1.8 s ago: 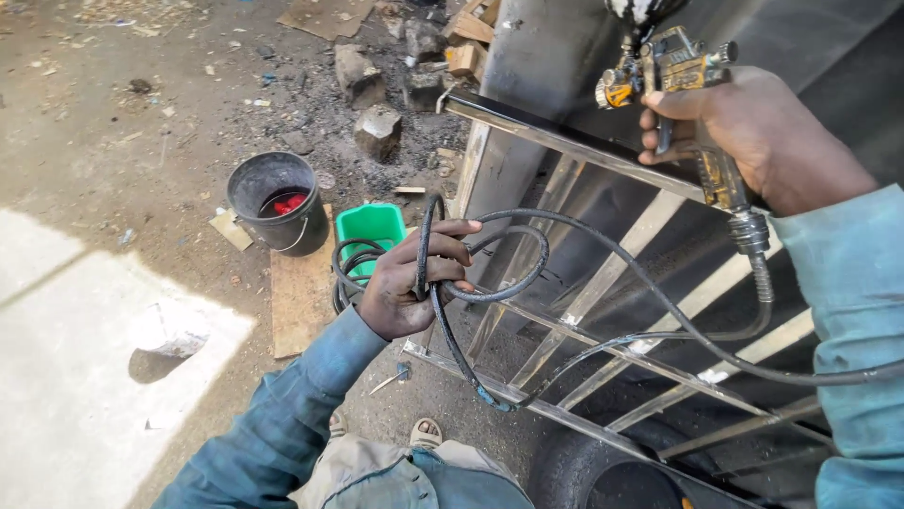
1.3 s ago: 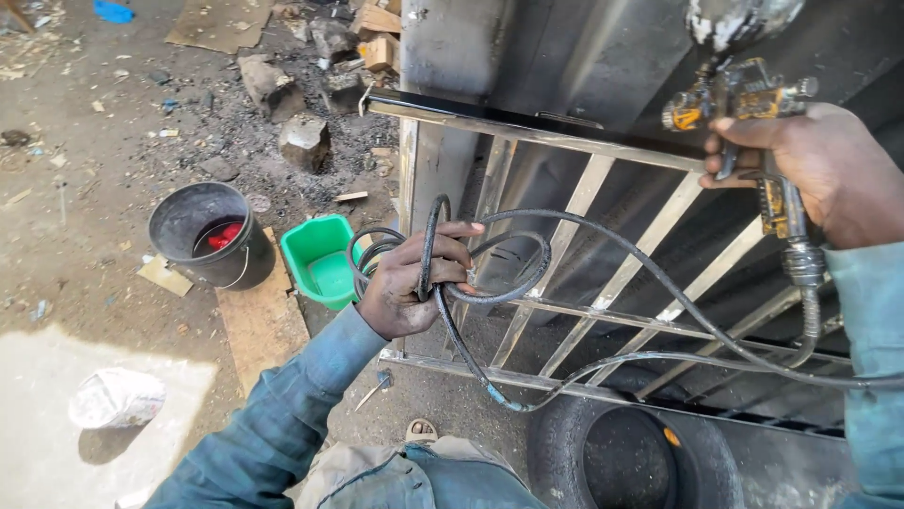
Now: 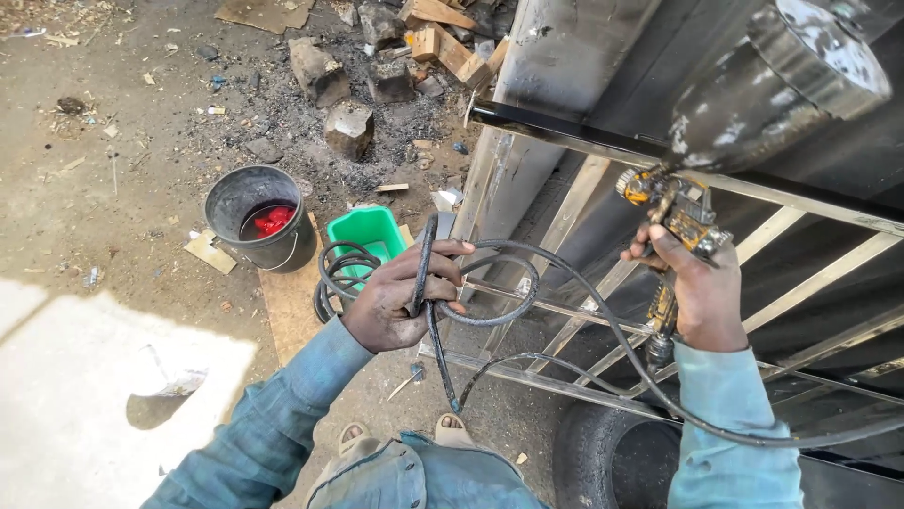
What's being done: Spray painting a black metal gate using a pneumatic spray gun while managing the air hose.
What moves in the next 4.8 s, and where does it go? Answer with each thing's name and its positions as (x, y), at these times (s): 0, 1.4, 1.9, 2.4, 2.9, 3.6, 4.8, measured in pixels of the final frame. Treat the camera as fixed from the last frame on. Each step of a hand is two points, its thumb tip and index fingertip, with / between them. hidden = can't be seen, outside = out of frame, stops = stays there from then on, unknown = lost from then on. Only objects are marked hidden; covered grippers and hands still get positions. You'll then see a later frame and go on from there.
metal spray gun with paint cup: (695, 177) (658, 200) (571, 180) (725, 242) outside outside (564, 233)
black rubber air hose: (445, 283) (378, 279) (328, 281) (327, 282) (377, 292) (442, 321) (330, 273)
left hand: (457, 308)/(459, 303) (395, 309)/(392, 302) (345, 309)/(343, 304) (337, 312)/(334, 304) (377, 317)/(379, 313) (432, 332)/(428, 332) (352, 291)/(346, 289)
right hand: (652, 229)/(648, 219) (605, 232)/(612, 248) (526, 229)/(537, 217) (663, 267)/(664, 271) (818, 299)/(806, 301) outside (518, 269)/(522, 277)

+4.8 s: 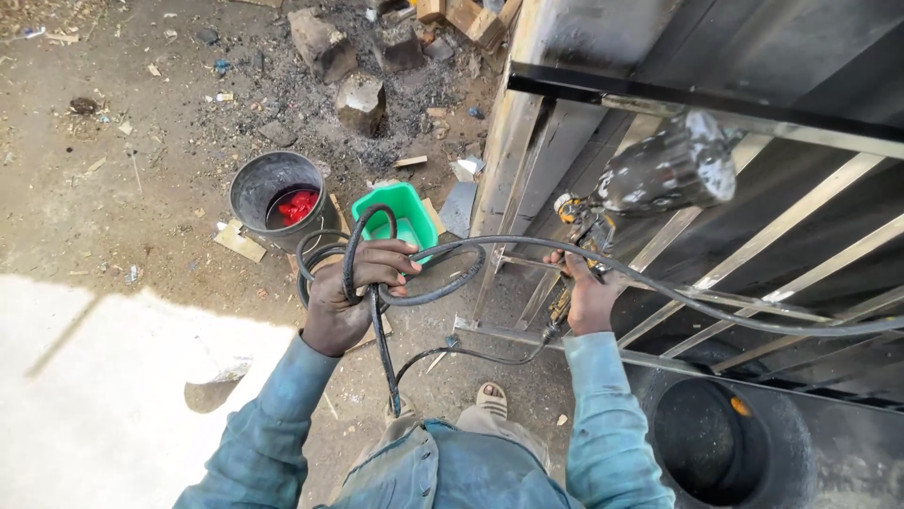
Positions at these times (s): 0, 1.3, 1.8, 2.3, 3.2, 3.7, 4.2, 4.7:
metal spray gun with paint cup: (614, 201) (591, 223) (587, 250) (542, 291) (644, 226) (626, 243) (613, 247) (629, 250)
black rubber air hose: (388, 269) (416, 333) (417, 340) (420, 346) (450, 333) (511, 342) (593, 367) (600, 373)
left hand: (413, 285)/(406, 284) (430, 357)/(426, 358) (430, 369)/(428, 368) (431, 378)/(430, 377) (459, 369)/(459, 367) (527, 370)/(526, 370) (609, 382)/(609, 383) (615, 389)/(613, 390)
right hand: (566, 242)/(570, 250) (552, 263)/(551, 266) (544, 279)/(538, 284) (509, 318)/(516, 321) (598, 258)/(609, 241) (594, 278)/(595, 269) (596, 285)/(595, 291) (609, 284)/(604, 291)

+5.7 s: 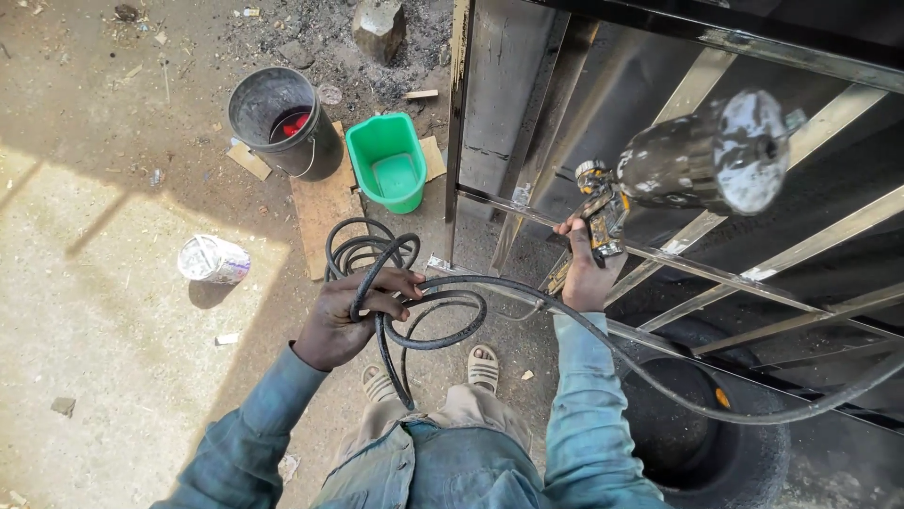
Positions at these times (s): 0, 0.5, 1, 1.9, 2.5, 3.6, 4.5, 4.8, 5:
metal spray gun with paint cup: (633, 181) (580, 238) (671, 170) (564, 239) (437, 123) (442, 192) (637, 230) (714, 259) (691, 269)
black rubber air hose: (398, 290) (394, 303) (421, 293) (414, 284) (330, 241) (313, 241) (365, 254) (412, 273) (440, 288)
left hand: (406, 311)/(409, 320) (402, 318)/(405, 326) (428, 316)/(431, 322) (424, 311)/(424, 319) (316, 260)/(316, 277) (308, 255)/(306, 267) (358, 269)/(351, 294) (394, 283)/(404, 314) (439, 310)/(438, 326)
right hand: (577, 222)/(583, 215) (545, 269)/(544, 278) (613, 215)/(626, 210) (531, 287)/(532, 299) (455, 207)/(470, 147) (443, 245)/(466, 228) (580, 237)/(605, 237) (634, 263)/(646, 259) (627, 285)/(631, 285)

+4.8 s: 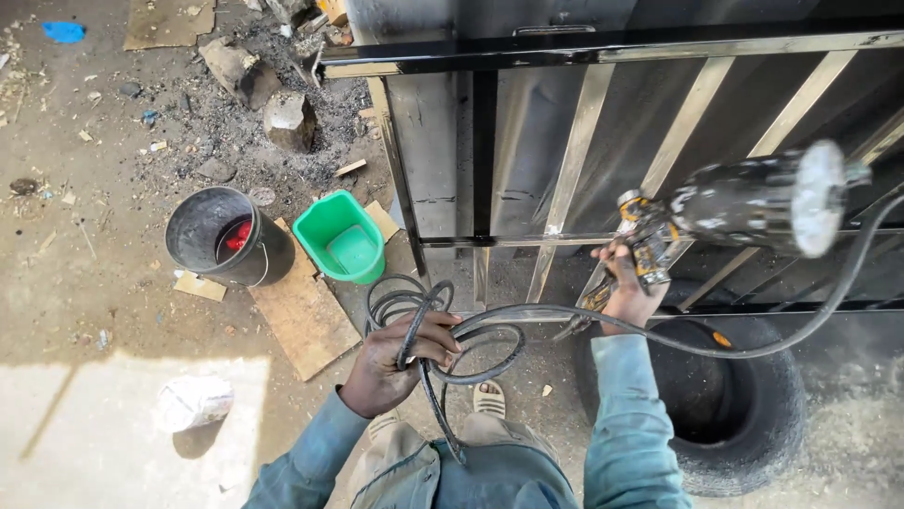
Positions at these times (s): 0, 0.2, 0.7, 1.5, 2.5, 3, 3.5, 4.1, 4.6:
metal spray gun with paint cup: (681, 219) (661, 234) (626, 243) (638, 229) (661, 246) (827, 196) (752, 241) (849, 192) (834, 202)
black rubber air hose: (438, 328) (468, 332) (493, 315) (490, 309) (533, 327) (553, 363) (637, 383) (707, 354) (702, 343)
left hand: (424, 343)/(446, 368) (476, 352)/(481, 368) (508, 333)/(511, 345) (505, 332)/(506, 340) (553, 355)/(550, 359) (569, 391)/(569, 399) (662, 406)/(660, 416) (732, 373)/(733, 389) (728, 365)/(727, 380)
right hand: (618, 247)/(625, 239) (615, 267)/(618, 266) (593, 283)/(598, 284) (599, 271)/(601, 265) (628, 284)/(627, 290) (756, 238)/(760, 235) (712, 281)/(711, 285) (805, 237)/(811, 228) (790, 244)/(795, 228)

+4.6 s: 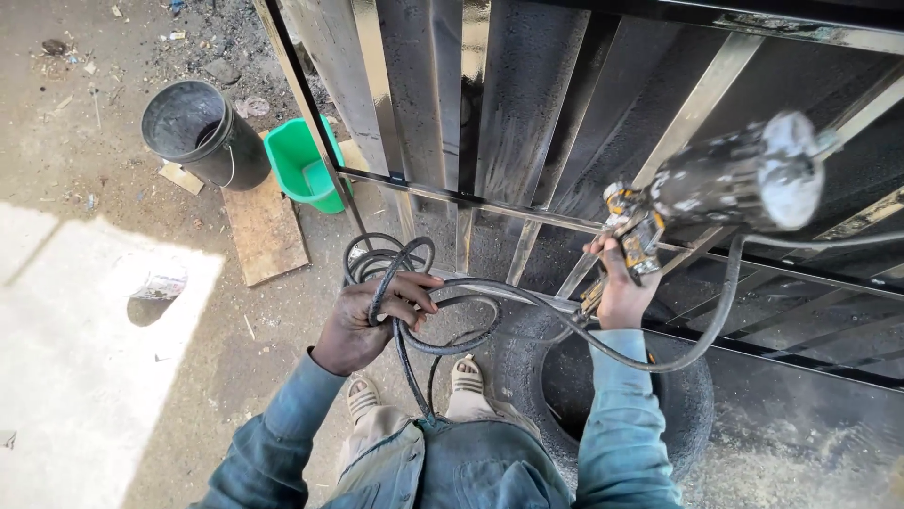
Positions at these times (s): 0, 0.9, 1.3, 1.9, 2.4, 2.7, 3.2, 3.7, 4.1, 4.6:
metal spray gun with paint cup: (661, 205) (694, 184) (770, 148) (680, 247) (869, 225) (744, 255) (704, 267) (803, 232) (687, 274) (796, 242)
black rubber air hose: (410, 290) (440, 309) (441, 310) (445, 304) (480, 304) (473, 304) (482, 309) (480, 311) (483, 309) (503, 316)
left hand: (428, 317)/(420, 330) (460, 338)/(450, 349) (460, 339)/(448, 349) (465, 333)/(452, 344) (492, 334)/(476, 345) (492, 335)/(478, 345) (499, 342)/(485, 350) (498, 346)/(481, 355) (500, 346)/(484, 355) (515, 349)/(501, 357)
right hand: (609, 239)/(620, 225) (639, 225)/(640, 219) (698, 191)/(716, 168) (637, 284)/(640, 280) (790, 241)/(783, 246) (681, 285)/(685, 280) (648, 300)/(654, 294) (731, 257)/(744, 242) (639, 307)/(635, 308) (737, 274)/(732, 267)

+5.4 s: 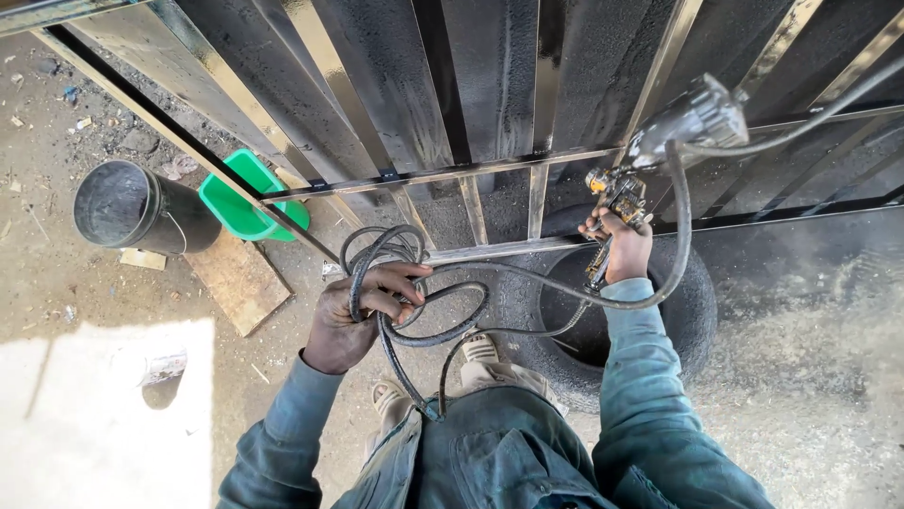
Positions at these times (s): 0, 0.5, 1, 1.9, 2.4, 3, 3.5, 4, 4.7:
metal spray gun with paint cup: (638, 167) (639, 170) (657, 161) (598, 128) (601, 38) (581, 121) (569, 151) (579, 127) (599, 16)
black rubber air hose: (395, 283) (390, 283) (381, 282) (423, 305) (420, 293) (412, 298) (409, 298) stops
left hand: (421, 311)/(405, 325) (415, 307)/(404, 321) (406, 307)/(395, 321) (442, 332)/(432, 341) (432, 319)/(428, 336) (430, 322)/(424, 332) (428, 323)/(419, 333) (423, 325)/(414, 336) (404, 320)/(413, 344)
right hand: (601, 207)/(601, 208) (602, 214)/(604, 210) (618, 206)/(618, 199) (612, 199)/(637, 155) (630, 126)/(655, 62) (602, 191)/(623, 146) (586, 210)/(604, 185) (596, 186)/(613, 160) (638, 99)/(659, 49)

